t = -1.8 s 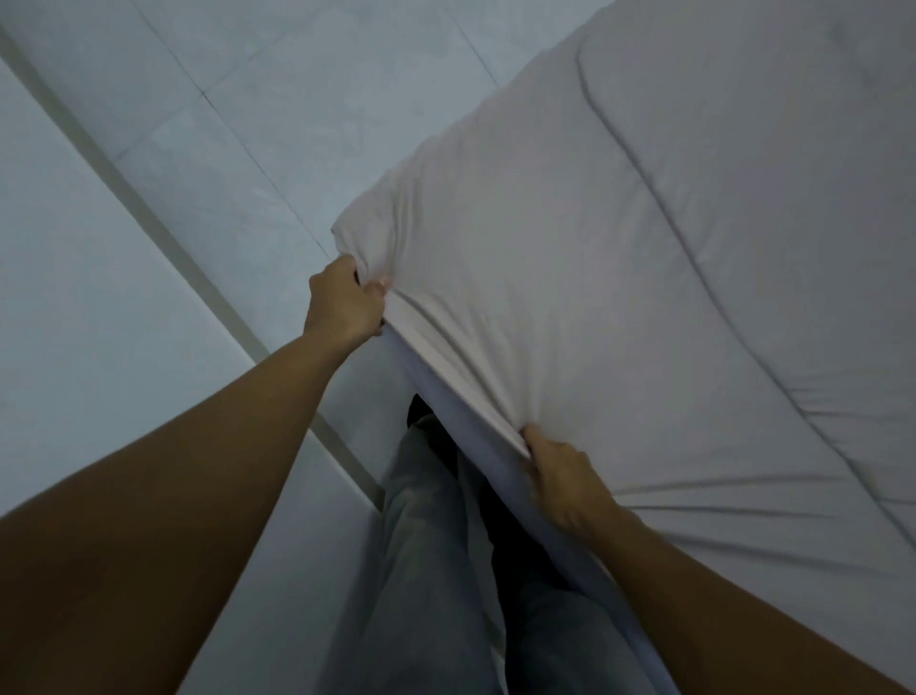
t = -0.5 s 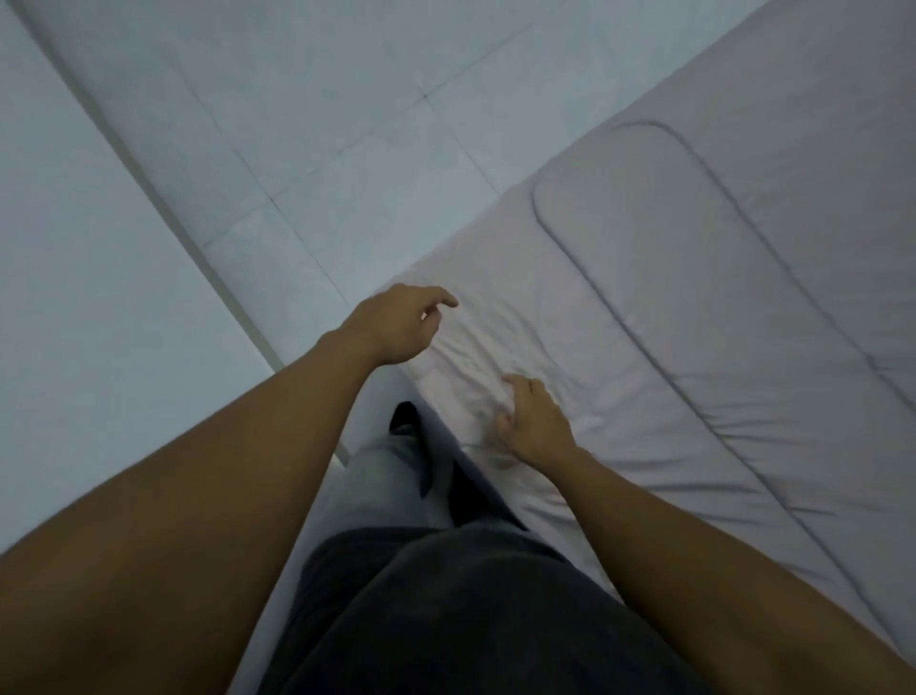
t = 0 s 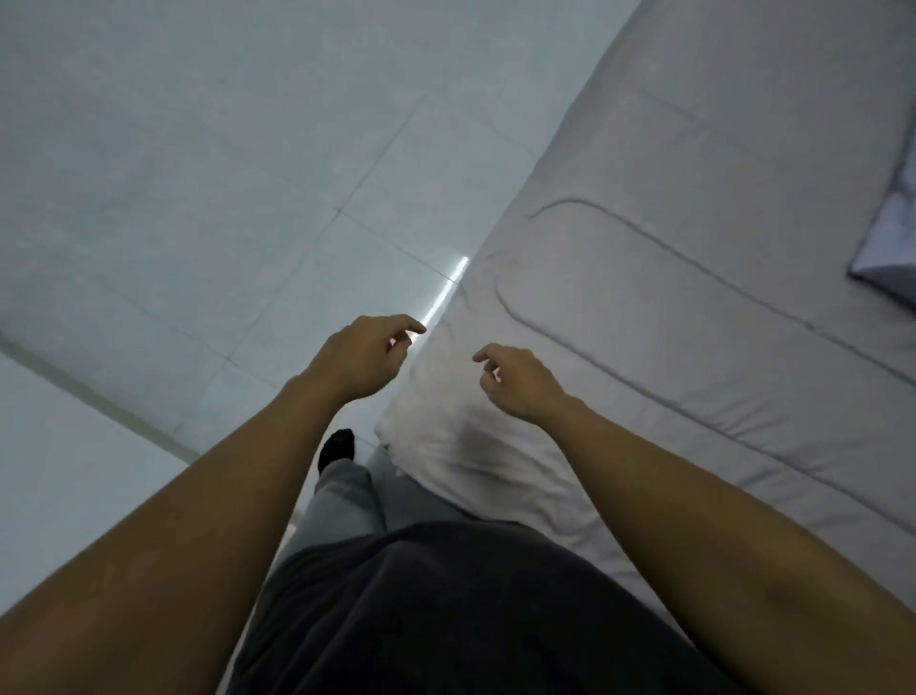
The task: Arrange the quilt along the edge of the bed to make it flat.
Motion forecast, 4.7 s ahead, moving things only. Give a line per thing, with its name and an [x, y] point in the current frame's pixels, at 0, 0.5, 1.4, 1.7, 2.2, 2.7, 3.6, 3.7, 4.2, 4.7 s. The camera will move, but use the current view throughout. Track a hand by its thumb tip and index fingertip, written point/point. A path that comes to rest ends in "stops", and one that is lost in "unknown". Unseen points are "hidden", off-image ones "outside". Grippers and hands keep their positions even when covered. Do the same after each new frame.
grey-beige quilt: [701, 315] [701, 315] [701, 315] [701, 315] [701, 315] [701, 315] outside outside outside outside
left hand: [405, 340]/[423, 334] [353, 175]/[373, 170] outside outside outside outside outside outside outside outside
right hand: [485, 375]/[478, 362] [432, 274]/[432, 260] [555, 4]/[556, 8] outside outside outside outside outside outside outside

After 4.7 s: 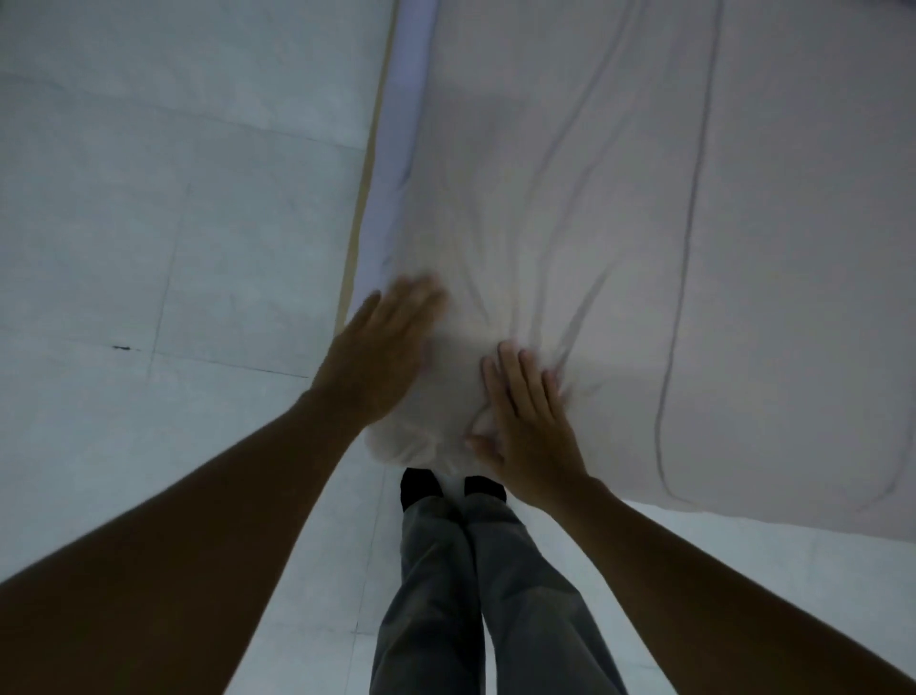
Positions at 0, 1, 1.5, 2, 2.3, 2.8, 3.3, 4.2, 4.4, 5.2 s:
grey-beige quilt: [658, 251] outside outside outside outside outside outside outside outside outside
left hand: [420, 350]/[433, 291] [141, 285]/[216, 255] outside outside outside outside outside outside outside outside
right hand: [469, 434]/[495, 359] [391, 313]/[395, 283] outside outside outside outside outside outside outside outside

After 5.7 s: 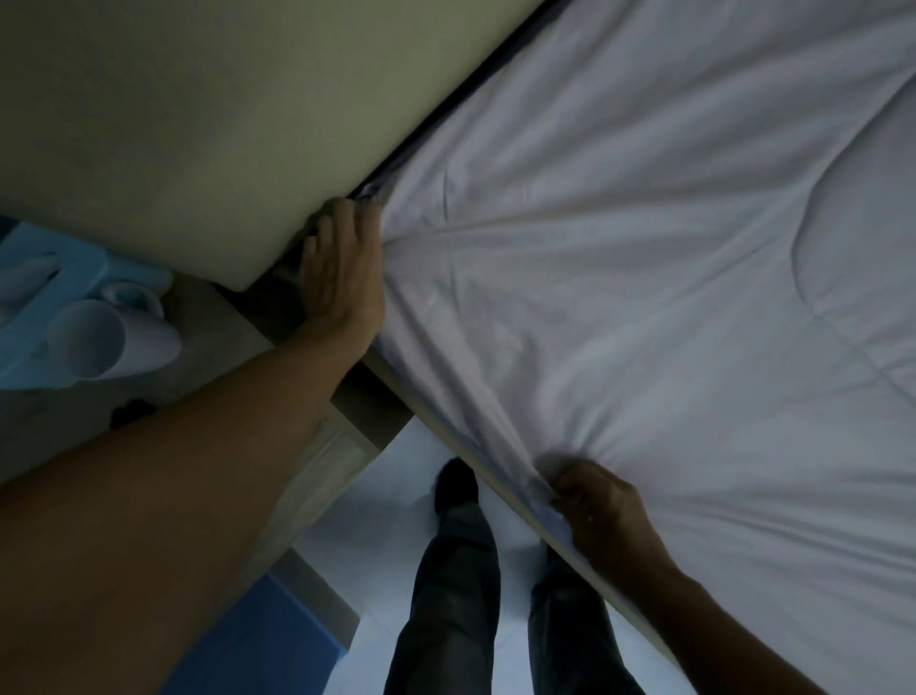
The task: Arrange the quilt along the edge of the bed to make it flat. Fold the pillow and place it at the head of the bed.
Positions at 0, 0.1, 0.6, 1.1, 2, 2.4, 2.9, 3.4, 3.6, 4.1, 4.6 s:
grey-beige quilt: [687, 315] [694, 324] [711, 331] [902, 347] stops
left hand: [363, 260]/[369, 207] [402, 274]/[406, 213] [415, 339]/[389, 280] [747, 606]/[724, 497] outside outside outside outside outside outside outside
right hand: [545, 504]/[560, 497] [546, 517]/[555, 495] [589, 587]/[562, 509] outside/[851, 648] outside outside outside outside outside outside outside

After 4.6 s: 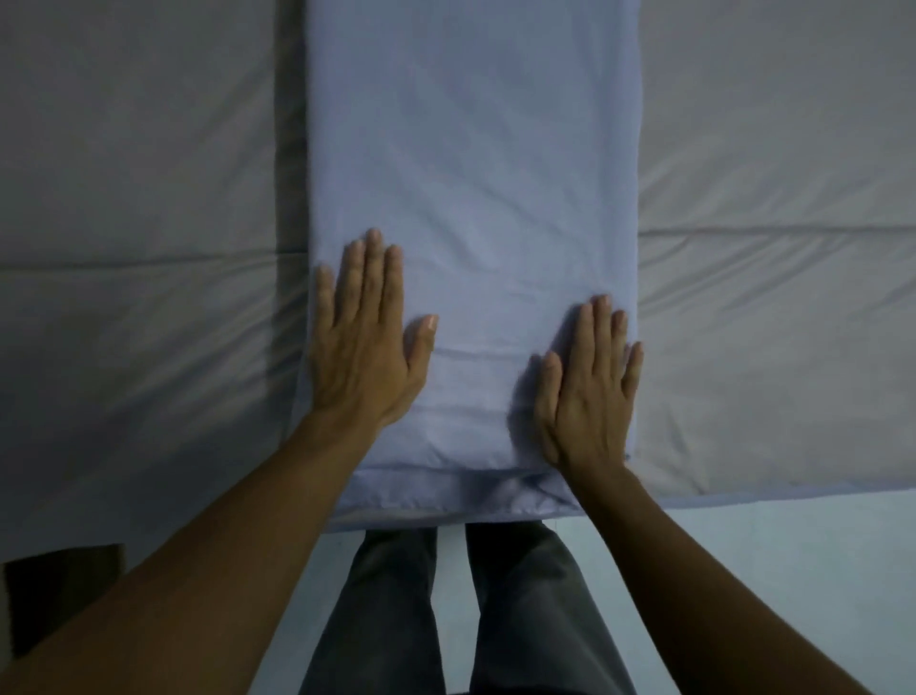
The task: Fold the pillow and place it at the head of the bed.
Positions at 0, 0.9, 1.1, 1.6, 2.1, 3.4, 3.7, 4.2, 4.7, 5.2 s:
lavender pillow: [472, 229] [472, 229] [472, 229] [472, 229] [472, 229] [446, 324] [265, 348] outside outside outside
left hand: [427, 316]/[391, 249] [404, 86]/[369, 16] [422, 69]/outside [417, 3]/outside [348, 177]/[286, 135] [285, 327]/[252, 308] outside unknown
right hand: [556, 352]/[595, 305] [546, 106]/[588, 46] [520, 84]/[533, 23] [533, 18]/outside [624, 187]/[670, 162] [585, 350]/[615, 307] [367, 439]/[455, 358] outside outside outside

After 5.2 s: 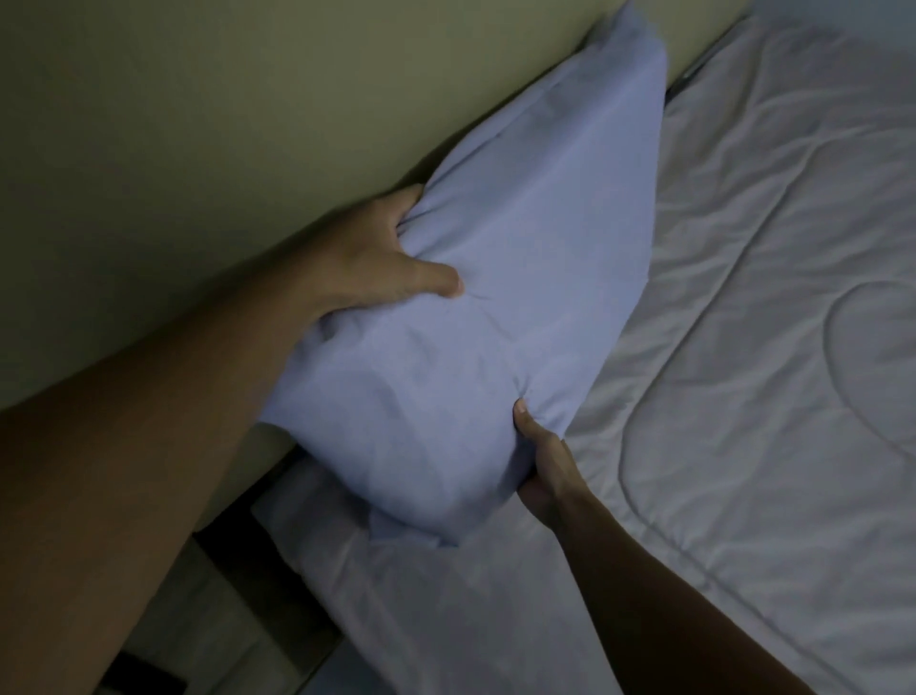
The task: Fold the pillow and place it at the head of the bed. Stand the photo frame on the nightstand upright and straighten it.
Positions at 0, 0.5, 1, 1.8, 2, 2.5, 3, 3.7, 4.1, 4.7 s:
black-backed photo frame: [140, 678] [140, 678] [140, 678] [140, 678] [140, 678] [140, 678] outside outside outside outside
left hand: [466, 282]/[431, 194] [443, 323]/[402, 246] [300, 435]/[300, 367] outside outside outside outside outside outside outside
right hand: [507, 406]/[504, 405] [509, 428]/[575, 409] [481, 506]/[526, 442] outside outside outside outside outside outside outside

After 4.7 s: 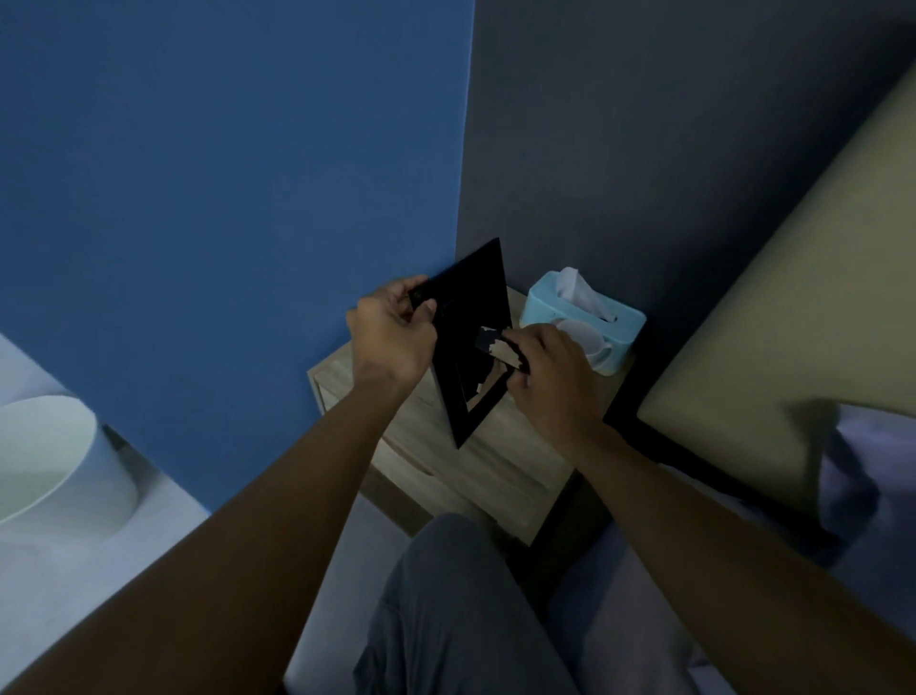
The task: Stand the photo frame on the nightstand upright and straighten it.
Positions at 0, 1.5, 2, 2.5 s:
black-backed photo frame: [467, 338] [479, 322] [475, 330] [472, 332]
left hand: [429, 299]/[423, 278] [416, 310]/[418, 302] [419, 321]/[424, 313] [428, 329]/[409, 303]
right hand: [524, 373]/[511, 334] [508, 357]/[502, 348] [507, 360]/[500, 348] [515, 362]/[524, 343]

